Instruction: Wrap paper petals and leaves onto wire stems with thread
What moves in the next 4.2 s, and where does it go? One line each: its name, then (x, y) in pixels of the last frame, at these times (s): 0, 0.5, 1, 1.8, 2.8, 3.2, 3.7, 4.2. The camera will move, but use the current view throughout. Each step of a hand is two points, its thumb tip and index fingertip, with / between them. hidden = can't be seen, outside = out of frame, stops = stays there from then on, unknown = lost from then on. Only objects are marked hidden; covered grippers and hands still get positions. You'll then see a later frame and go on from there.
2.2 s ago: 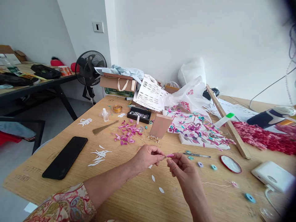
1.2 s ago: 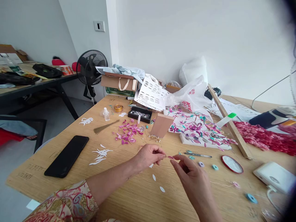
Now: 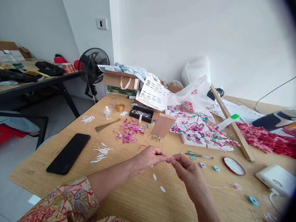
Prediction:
pale pink thread: (211, 186) (211, 186) (211, 186) (211, 186) (202, 185) (200, 184) (212, 186) (213, 186)
left hand: (170, 157)/(170, 163) (171, 158)/(167, 162) (172, 158)/(167, 161) (167, 157)/(167, 158) (165, 155)/(167, 156) (165, 154)/(165, 155) (166, 159)/(167, 163) (167, 158)/(167, 161)
right hand: (169, 158)/(171, 164) (168, 157)/(172, 166) (168, 158)/(171, 166) (167, 158)/(167, 163) (169, 156)/(168, 161) (168, 156)/(167, 159) (170, 155)/(170, 162) (171, 155)/(169, 161)

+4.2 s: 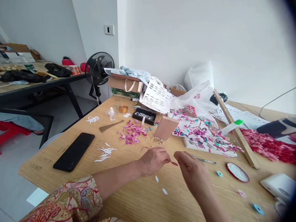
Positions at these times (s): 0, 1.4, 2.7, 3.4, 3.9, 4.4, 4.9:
pink petal on wire stem: (174, 163) (174, 152) (175, 154) (175, 154) (174, 155) (178, 162) (178, 160)
pale pink thread: (216, 187) (203, 182) (204, 185) (206, 187) (223, 192) stops
left hand: (170, 160)/(170, 163) (168, 152)/(169, 155) (176, 156)/(177, 155) (176, 155)/(175, 157) (176, 156)/(171, 159) (180, 163)/(176, 165) (181, 162)/(175, 164)
right hand: (174, 157)/(172, 163) (166, 160)/(165, 169) (174, 164)/(169, 156) (172, 164)/(166, 157) (181, 166)/(179, 162) (180, 159)/(179, 166) (181, 159)/(179, 161)

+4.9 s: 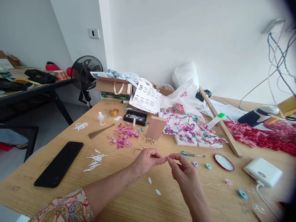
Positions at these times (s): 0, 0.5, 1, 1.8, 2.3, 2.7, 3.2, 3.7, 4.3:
pink petal on wire stem: (166, 158) (162, 153) (159, 149) (163, 149) (158, 143) (159, 145) (160, 147) (156, 142) (156, 142)
pale pink thread: (207, 184) (195, 184) (194, 179) (193, 176) (192, 170) (190, 169) (191, 170) (190, 170) (190, 174)
left hand: (169, 160)/(164, 163) (165, 153)/(161, 159) (161, 150)/(159, 155) (165, 150)/(162, 154) (161, 145)/(158, 148) (162, 147)/(159, 150) (163, 148)/(159, 152) (158, 144)/(156, 146) (158, 142)/(157, 147)
right hand: (169, 158)/(168, 160) (160, 161)/(160, 159) (157, 159)/(158, 159) (160, 158)/(162, 164) (165, 157)/(164, 158) (159, 160)/(158, 159) (164, 158)/(163, 162) (163, 157)/(163, 164) (159, 161)/(160, 166)

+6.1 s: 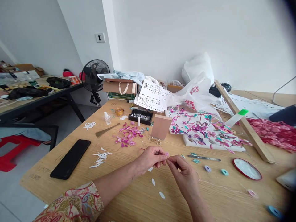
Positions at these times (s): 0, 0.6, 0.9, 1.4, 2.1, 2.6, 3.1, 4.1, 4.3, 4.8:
pink petal on wire stem: (167, 154) (167, 155) (169, 160) (171, 159) (175, 159) (177, 158) (174, 158) (174, 167) (170, 156) (170, 156)
pale pink thread: (203, 181) (201, 181) (206, 183) (206, 183) (206, 183) (206, 183) (206, 183) (223, 189) (206, 184) (202, 183)
left hand: (170, 154)/(166, 160) (170, 154)/(167, 160) (171, 163)/(168, 164) (169, 162)/(170, 163) (160, 162)/(163, 164) (167, 156)/(170, 156) (172, 158)/(171, 162) (167, 164)/(169, 168) (164, 157)/(166, 160) (164, 158)/(166, 160)
right hand: (168, 161)/(166, 165) (168, 160)/(167, 162) (170, 158)/(169, 164) (173, 158)/(171, 162) (177, 159)/(176, 161) (179, 159)/(177, 160) (176, 159)/(175, 160) (173, 158)/(173, 164) (169, 164)/(169, 172) (166, 168)/(165, 175)

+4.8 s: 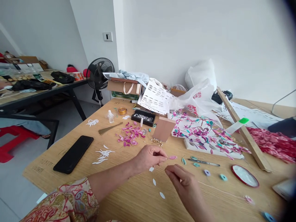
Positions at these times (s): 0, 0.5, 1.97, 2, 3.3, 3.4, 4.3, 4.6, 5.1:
pink petal on wire stem: (173, 157) (171, 157) (170, 159) (171, 160) (171, 153) (172, 154) (180, 157) (178, 158) (174, 157)
pale pink thread: (206, 184) (204, 186) (204, 185) (207, 186) (206, 183) (206, 183) (218, 190) stops
left hand: (168, 159)/(169, 161) (166, 159)/(168, 161) (165, 159)/(167, 162) (166, 161)/(168, 164) (167, 155)/(168, 158) (167, 157)/(169, 159) (165, 163)/(166, 165) (162, 156)/(167, 159) (167, 161)/(172, 161)
right hand: (169, 168)/(167, 175) (168, 169)/(166, 177) (167, 168)/(165, 176) (168, 167)/(166, 176) (168, 157)/(167, 154) (168, 155)/(168, 157) (178, 158)/(178, 161) (175, 159)/(176, 165) (170, 158)/(172, 165)

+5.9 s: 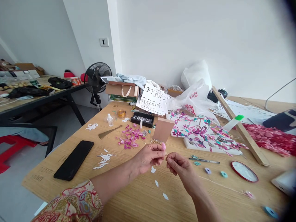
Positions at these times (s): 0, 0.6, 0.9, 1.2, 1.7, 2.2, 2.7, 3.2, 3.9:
pink petal on wire stem: (163, 147) (162, 148) (163, 151) (168, 155) (167, 151) (173, 158) (179, 156) (175, 159) (184, 166)
pale pink thread: (209, 180) (208, 186) (218, 183) (222, 184) (219, 184) (216, 185) (228, 191) (224, 190) hidden
left hand: (167, 153)/(164, 153) (165, 152)/(162, 153) (169, 156)/(164, 156) (169, 160)/(164, 162) (168, 156)/(164, 160) (172, 164)/(170, 167) (164, 168)/(163, 166) (182, 162)/(174, 161) (187, 172)/(182, 169)
right hand: (167, 157)/(168, 163) (169, 165)/(167, 172) (178, 156)/(177, 161) (183, 153)/(182, 157) (188, 158)/(185, 154) (171, 159)/(172, 165) (178, 156)/(179, 164) (171, 162)/(171, 169) (185, 166)/(183, 169)

